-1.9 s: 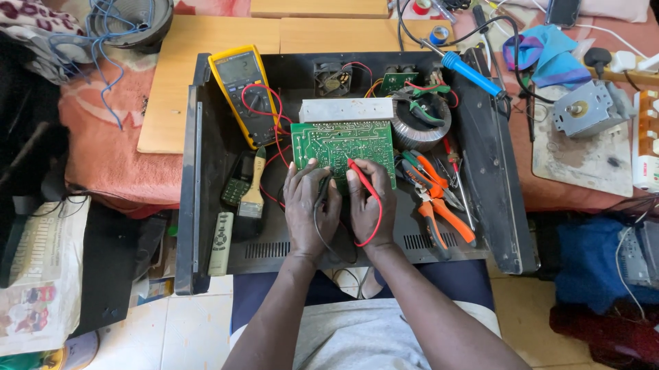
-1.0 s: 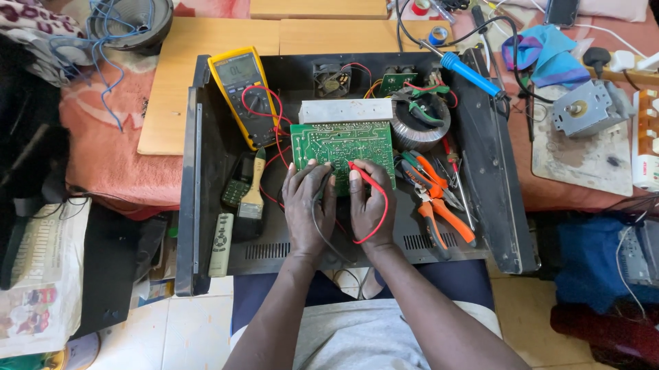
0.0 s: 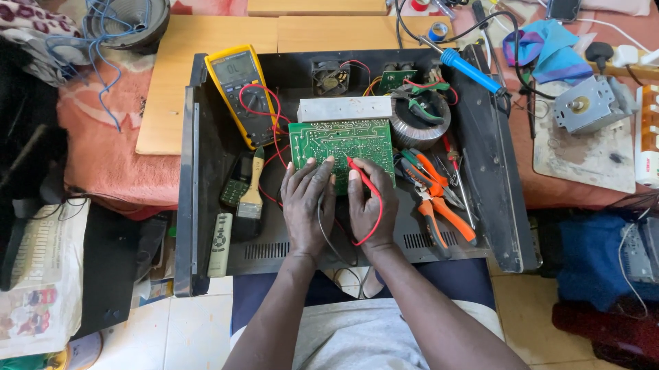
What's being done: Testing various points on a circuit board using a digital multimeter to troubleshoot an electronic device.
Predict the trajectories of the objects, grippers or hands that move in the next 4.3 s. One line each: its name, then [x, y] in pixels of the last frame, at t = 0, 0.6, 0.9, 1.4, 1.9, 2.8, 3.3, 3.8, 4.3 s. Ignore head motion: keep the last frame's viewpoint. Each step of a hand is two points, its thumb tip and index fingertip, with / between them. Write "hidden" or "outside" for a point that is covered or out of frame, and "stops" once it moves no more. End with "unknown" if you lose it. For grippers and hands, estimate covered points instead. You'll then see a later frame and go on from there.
red multimeter probe: [361, 175] [359, 174] [359, 172] [371, 169] [371, 171] [374, 172] [375, 171] stops
black multimeter probe: [322, 186] [319, 182] [321, 181] [321, 179] [326, 182] [335, 178] [337, 175] stops
left hand: [333, 177]/[332, 161] [331, 176]/[328, 160] [333, 175]/[331, 158] [331, 175]/[327, 162] [337, 173]/[335, 159] [344, 168]/[343, 160] [347, 164]/[344, 160] [349, 165]/[350, 155] [350, 166]/[349, 154]
right hand: [355, 172]/[355, 161] [351, 171]/[352, 157] [349, 169]/[351, 155] [364, 167]/[365, 156] [361, 165]/[367, 159] [363, 162]/[364, 154] [367, 163]/[369, 156] [368, 165]/[370, 156] [370, 161]/[374, 154]

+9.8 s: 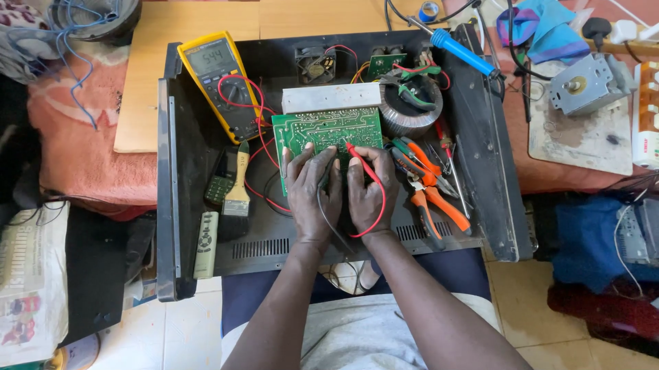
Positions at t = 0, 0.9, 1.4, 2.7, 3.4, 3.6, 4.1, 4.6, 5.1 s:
red multimeter probe: [360, 160] [361, 160] [361, 162] [359, 162] [347, 164] [343, 164] stops
black multimeter probe: [325, 173] [327, 173] [328, 171] [326, 173] [307, 177] stops
left hand: [336, 162]/[336, 152] [338, 162]/[337, 150] [339, 161]/[337, 149] [339, 161]/[335, 150] [318, 163]/[314, 151] stops
right hand: [356, 159]/[356, 148] [356, 158]/[356, 147] [356, 159]/[356, 149] [355, 158]/[355, 148] [342, 159]/[343, 150] [336, 160]/[335, 146] stops

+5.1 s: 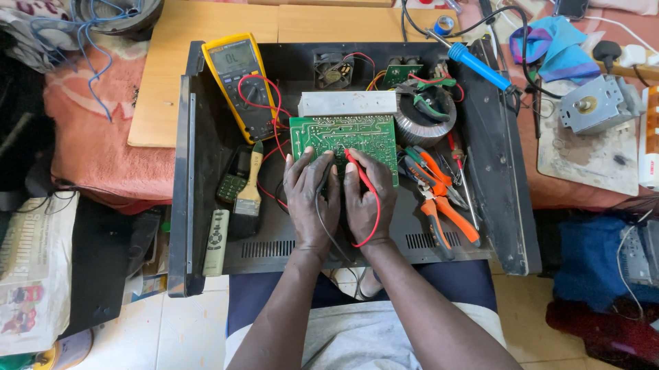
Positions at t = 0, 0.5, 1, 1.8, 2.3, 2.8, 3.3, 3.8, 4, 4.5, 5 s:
black multimeter probe: [323, 178] [324, 178] [322, 173] [355, 178] stops
paintbrush with wooden handle: [250, 189] [250, 189] [250, 189] [250, 189] [250, 189] [250, 189] [261, 164] [311, 201] [317, 204] stops
black keypad mobile phone: [233, 179] [233, 179] [233, 179] [233, 179] hidden hidden hidden hidden hidden [226, 177] [248, 220]
left hand: [335, 167]/[333, 155] [335, 167]/[333, 155] [332, 167]/[325, 158] [290, 167]/[289, 142] [242, 116]/[221, 89] [243, 121]/[226, 90] [275, 181]/[259, 162] [275, 168]/[273, 169] [269, 177]/[242, 152] [258, 191]/[251, 174] [249, 131]/[224, 123]

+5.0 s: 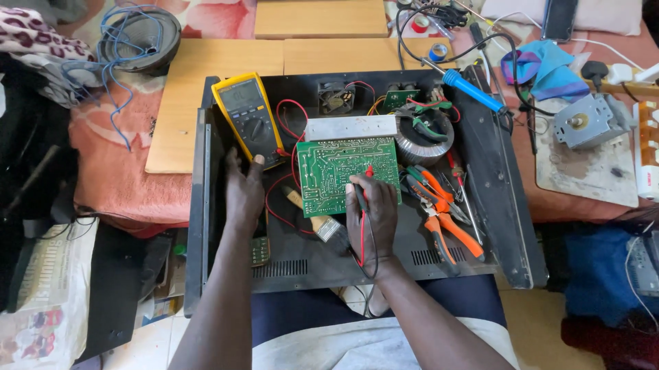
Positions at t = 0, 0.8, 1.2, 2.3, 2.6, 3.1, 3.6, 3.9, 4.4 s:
red multimeter probe: [367, 183] [367, 179] [368, 181] [368, 183] [370, 184] [360, 188] [354, 204] [395, 195] [400, 196]
black multimeter probe: [360, 198] [359, 196] [360, 197] [357, 204] [357, 205] [357, 203] [341, 197] [316, 206] [312, 210]
yellow digital multimeter: [250, 121] [252, 135] [256, 145] [258, 147] [253, 149] stops
left hand: [258, 155]/[234, 148] [251, 163]/[233, 146] [258, 168]/[241, 148] [260, 172]/[235, 143] [253, 180]/[232, 157] [323, 194]/[316, 174] [338, 197]/[339, 191] [324, 193]/[321, 187] [319, 202]/[315, 195]
right hand: [349, 186]/[352, 182] [348, 186]/[350, 179] [350, 186]/[352, 179] [349, 190]/[347, 177] [351, 189]/[350, 175] [343, 195]/[345, 173] [339, 202]/[345, 177] [387, 179]/[396, 160] [389, 186]/[391, 172]

